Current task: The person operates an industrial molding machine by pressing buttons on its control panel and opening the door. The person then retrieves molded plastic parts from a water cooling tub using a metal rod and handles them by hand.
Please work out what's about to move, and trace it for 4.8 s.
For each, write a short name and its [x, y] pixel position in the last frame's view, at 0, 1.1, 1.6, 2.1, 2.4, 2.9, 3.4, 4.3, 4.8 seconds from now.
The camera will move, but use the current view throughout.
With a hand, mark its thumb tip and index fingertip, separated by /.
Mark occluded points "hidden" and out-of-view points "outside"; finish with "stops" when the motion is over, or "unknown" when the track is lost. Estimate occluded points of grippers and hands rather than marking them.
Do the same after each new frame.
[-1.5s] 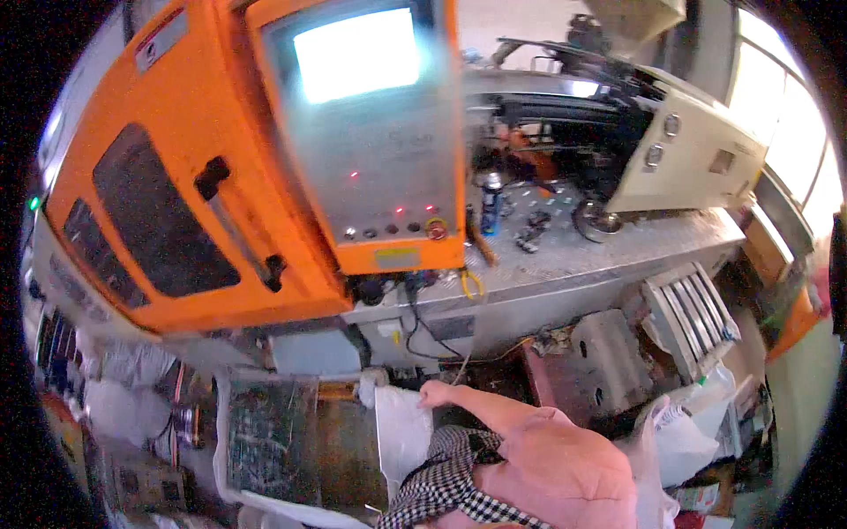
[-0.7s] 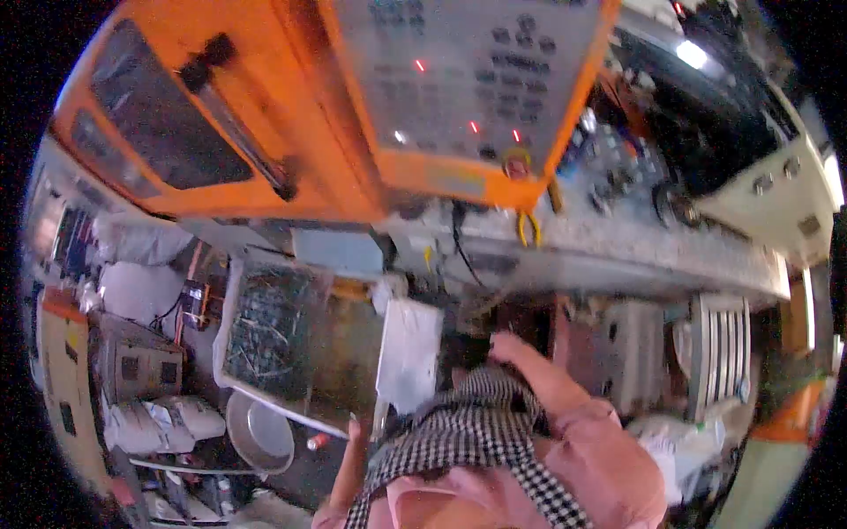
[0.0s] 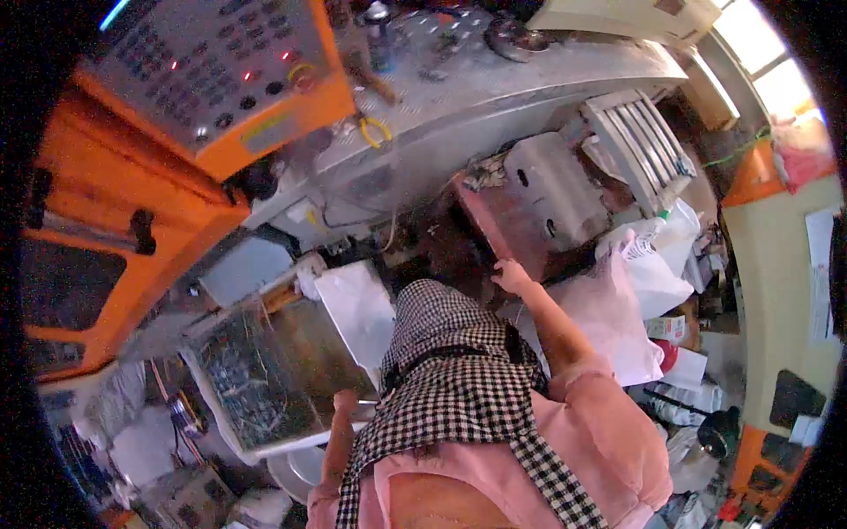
right hand: [493, 280]/[497, 265] [616, 143]/[613, 131] [634, 117]/[632, 111] [695, 91]/[694, 96] [689, 68]/[687, 71] [665, 30]/[658, 35] [664, 13]/[661, 21] outside outside

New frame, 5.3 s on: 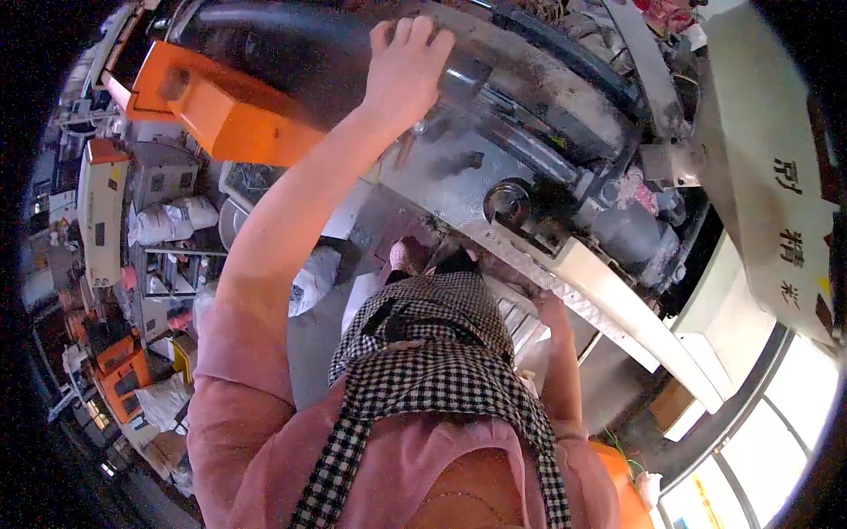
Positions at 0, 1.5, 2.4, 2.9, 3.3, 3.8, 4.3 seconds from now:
left hand: [429, 70]/[447, 39] [278, 314]/[276, 312] [299, 330]/[303, 332] [322, 333]/[327, 338] [314, 319]/[317, 324] [334, 318]/[339, 321] [352, 330]/[357, 333]
right hand: [535, 299]/[544, 293] [287, 179]/[296, 143] [284, 175]/[298, 137] [280, 180]/[285, 148] [278, 180]/[284, 150] [359, 130]/[380, 107] [377, 178]/[382, 171]

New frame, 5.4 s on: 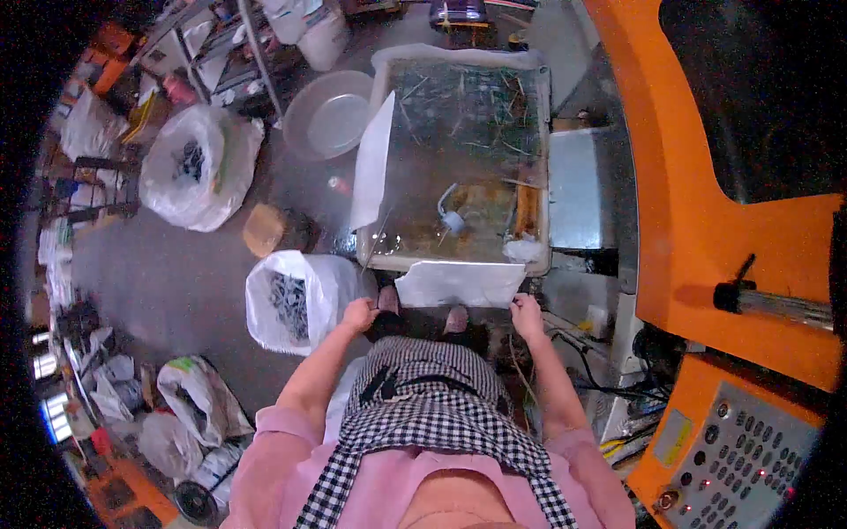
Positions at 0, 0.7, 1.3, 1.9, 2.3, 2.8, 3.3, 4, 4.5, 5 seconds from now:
blue-grey molded plastic cup with curved handle: [451, 218] [441, 218] [439, 214] [443, 212] [445, 219] [439, 228] [438, 231] [437, 236] [442, 208] [447, 204]
left hand: [377, 310]/[372, 306] [403, 267]/[399, 261] [442, 247]/[441, 230] [443, 241]/[444, 226] [437, 233]/[440, 230] [432, 239]/[433, 234] [429, 234]/[430, 233] [413, 240]/[416, 241] [279, 304]/[277, 302] [315, 321]/[310, 311]
right hand: [514, 304]/[519, 297] [443, 241]/[456, 226] [449, 231]/[450, 228] [449, 229]/[455, 227] [444, 232]/[458, 226] [446, 237]/[453, 229] [452, 235]/[455, 231] [450, 236]/[451, 231] [442, 219]/[442, 209] [380, 262]/[391, 267]

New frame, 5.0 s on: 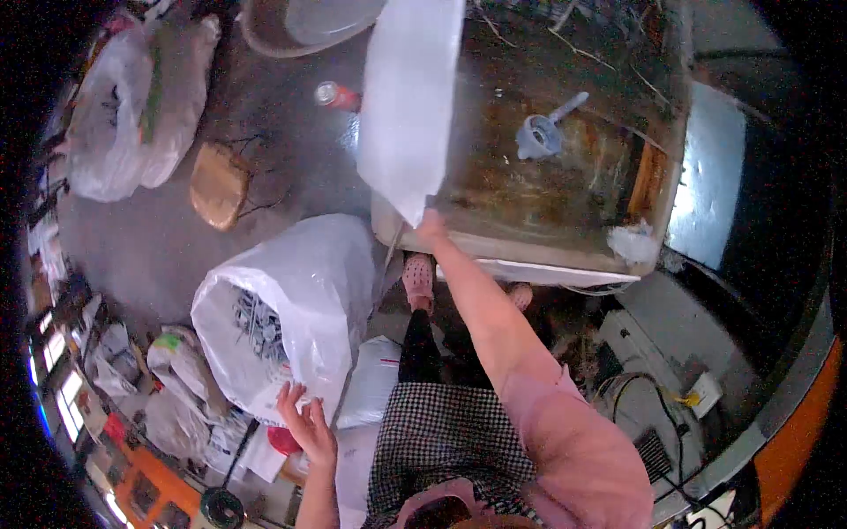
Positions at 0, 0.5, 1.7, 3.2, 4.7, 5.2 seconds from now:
blue-grey molded plastic cup with curved handle: [541, 134] [541, 134] [571, 170] hidden hidden hidden
long thin metal rod: [396, 241] [424, 182] [608, 330] [616, 276] [643, 192] [645, 186]
left hand: [312, 403]/[298, 388] [326, 417]/[315, 404] [364, 489]/[365, 484] [395, 462]/[391, 454] [403, 437]/[401, 428] [407, 434]/[407, 426]
right hand: [402, 219]/[420, 222] [411, 234]/[419, 213] [610, 449]/[620, 429] [616, 376]/[622, 355] [630, 267]/[636, 247] [628, 264]/[637, 245]

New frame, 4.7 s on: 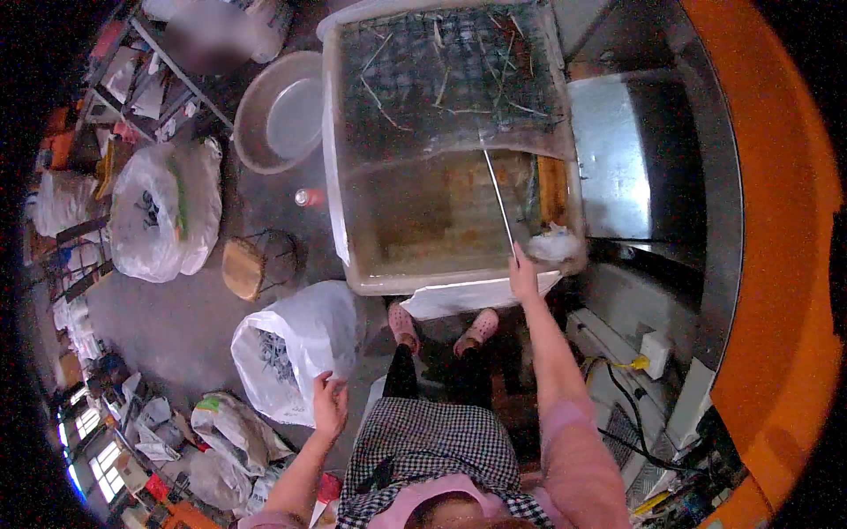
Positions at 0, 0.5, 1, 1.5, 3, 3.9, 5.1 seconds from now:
long thin metal rod: [500, 202] [496, 197] [508, 208] [528, 192] [517, 191] [327, 391] hidden
left hand: [345, 390]/[343, 384] [351, 392]/[348, 385] [352, 397]/[351, 391] [357, 390]/[355, 383] [369, 387]/[366, 380] [296, 425]/[295, 411] [300, 380]/[301, 376]
right hand: [512, 261]/[516, 245] [507, 259]/[512, 242] [520, 277]/[525, 262] [526, 238]/[534, 227] [516, 238]/[522, 226] [427, 400]/[434, 381] unknown

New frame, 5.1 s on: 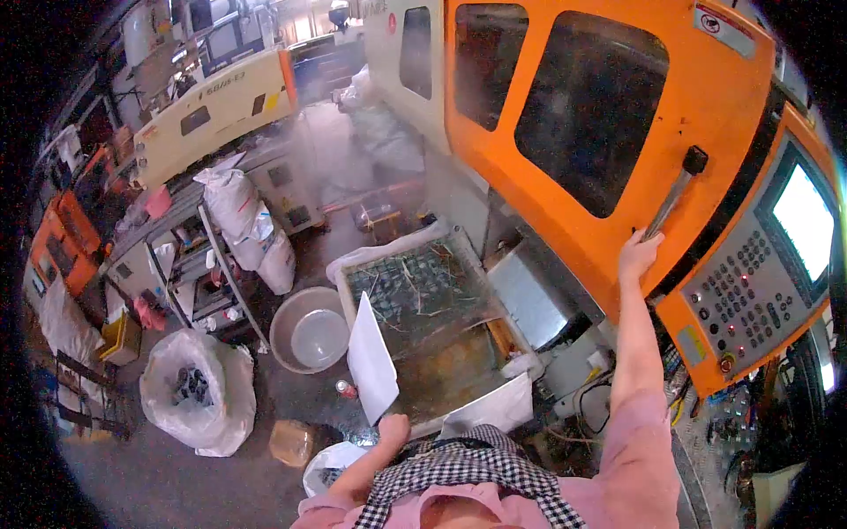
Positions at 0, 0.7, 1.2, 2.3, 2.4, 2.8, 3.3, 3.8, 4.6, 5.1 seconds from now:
left hand: [404, 424]/[402, 426] [401, 416]/[397, 420] [399, 408]/[394, 412] [402, 415]/[396, 420] [408, 414]/[402, 422] [387, 402]/[394, 423] [396, 425]/[392, 425] [391, 421]/[388, 420] stops

